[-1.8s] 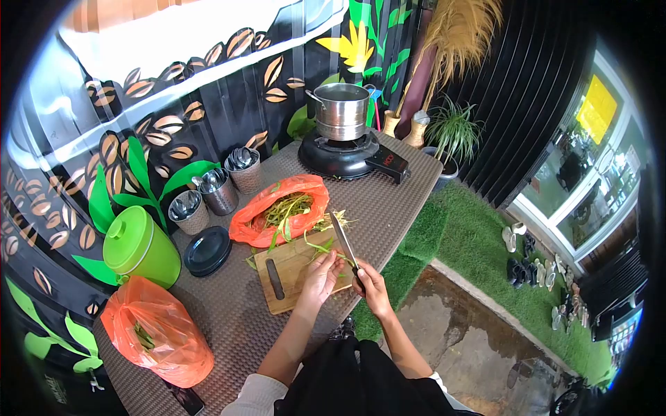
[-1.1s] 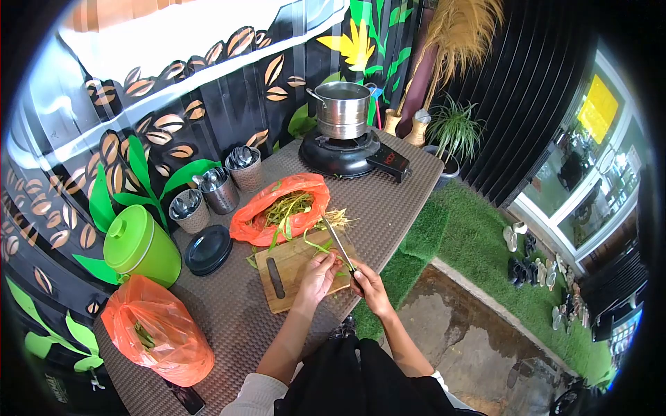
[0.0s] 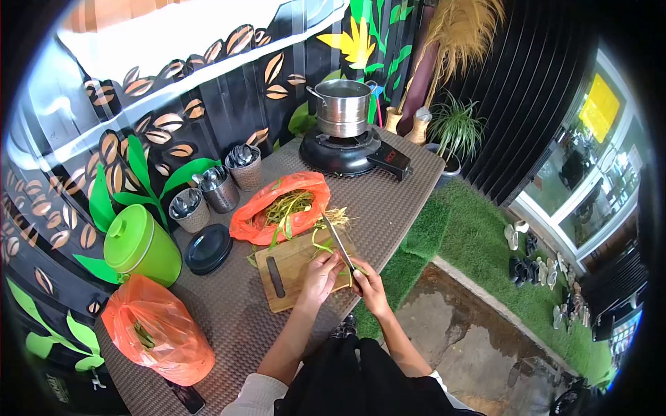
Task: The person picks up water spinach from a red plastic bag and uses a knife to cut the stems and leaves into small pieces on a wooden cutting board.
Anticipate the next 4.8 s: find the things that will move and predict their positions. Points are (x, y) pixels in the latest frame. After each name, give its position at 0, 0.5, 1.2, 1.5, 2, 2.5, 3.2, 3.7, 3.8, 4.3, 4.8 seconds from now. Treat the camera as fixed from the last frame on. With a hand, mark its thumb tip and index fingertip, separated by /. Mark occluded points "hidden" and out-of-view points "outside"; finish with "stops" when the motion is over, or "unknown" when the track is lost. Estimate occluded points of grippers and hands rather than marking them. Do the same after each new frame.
water spinach stalk: (334, 254) (338, 258) (342, 267) (342, 268) (342, 267) (343, 269) (344, 266) (344, 265) stops

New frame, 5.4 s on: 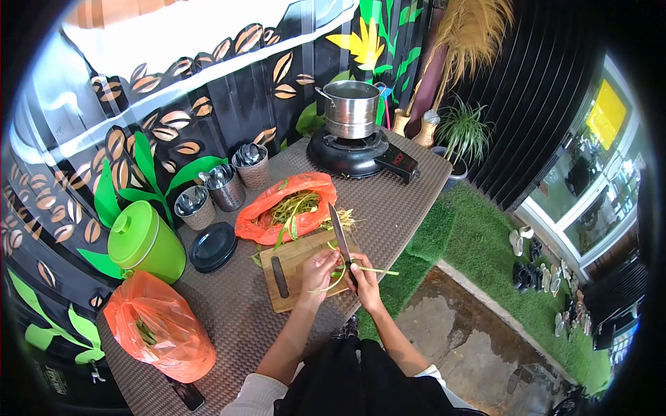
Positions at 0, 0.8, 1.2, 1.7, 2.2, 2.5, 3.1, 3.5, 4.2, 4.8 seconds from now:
black-handled kitchen knife: (343, 245) (343, 242) (334, 240) (330, 239) (326, 238) (326, 239) (333, 256) (337, 244) stops
water spinach stalk: (347, 267) (346, 265) (340, 260) (335, 257) (331, 257) (331, 257) (329, 259) (334, 261) stops
left hand: (335, 252)/(337, 247) (338, 252)/(340, 250) (327, 244)/(330, 243) (319, 241)/(323, 240) (314, 243)/(318, 243) (316, 244)/(318, 243) (314, 248)/(317, 246) (323, 249)/(328, 248) (326, 250)/(329, 249) (330, 250)/(334, 249)
right hand: (352, 262)/(347, 254) (351, 260)/(349, 254) (343, 254)/(342, 248) (339, 251)/(336, 247) (336, 252)/(332, 249) (336, 250)/(333, 248) (340, 258)/(333, 265) (348, 256)/(338, 254) stops

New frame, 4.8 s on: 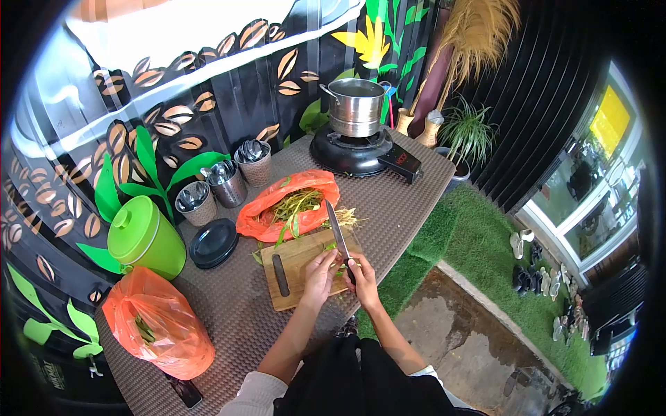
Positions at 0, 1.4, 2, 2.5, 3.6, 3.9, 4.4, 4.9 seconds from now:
black-handled kitchen knife: (341, 243) (344, 243) (345, 241) (337, 250) (345, 250) (363, 259) (368, 263) (365, 267)
left hand: (332, 250)/(337, 248) (338, 250)/(335, 243) (341, 253)/(335, 249) (337, 258)/(331, 252) (317, 262)/(314, 258) (311, 265)/(310, 260) (336, 265)/(339, 259) (341, 258)/(340, 256)
right hand: (351, 258)/(345, 253) (352, 259)/(349, 252) (352, 259)/(350, 256) (347, 261)/(350, 260) (353, 259)/(351, 262) (366, 280)/(372, 275) (370, 285)/(376, 279) (366, 290)/(373, 285)

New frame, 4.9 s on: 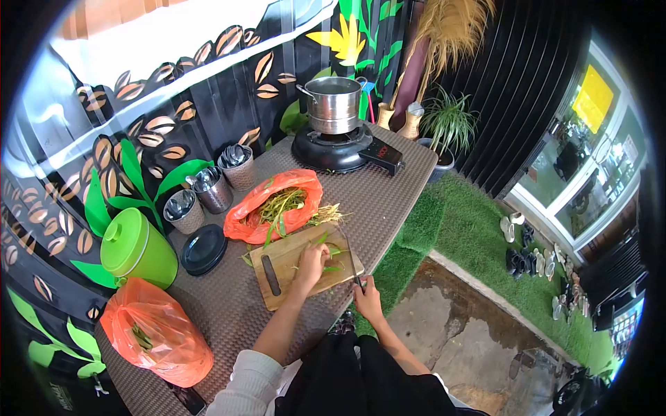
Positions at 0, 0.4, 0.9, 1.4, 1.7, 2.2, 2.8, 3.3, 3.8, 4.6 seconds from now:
black-handled kitchen knife: (353, 260) (318, 269) (338, 262) (339, 263) (338, 261) (336, 262) (333, 256) (333, 264) (330, 258) (334, 258)
water spinach stalk: (331, 254) (305, 248) (323, 269) stops
left hand: (328, 253)/(327, 251) (308, 245)/(305, 241) (327, 268)/(325, 265) stops
right hand: (357, 282)/(362, 277) (323, 283)/(327, 281) (342, 277)/(348, 273) (341, 280)/(351, 277) (343, 276)/(351, 272) (340, 280)/(347, 277) (338, 271)/(346, 267) (336, 279)/(344, 276) (333, 275)/(343, 271) (339, 272)/(346, 267)

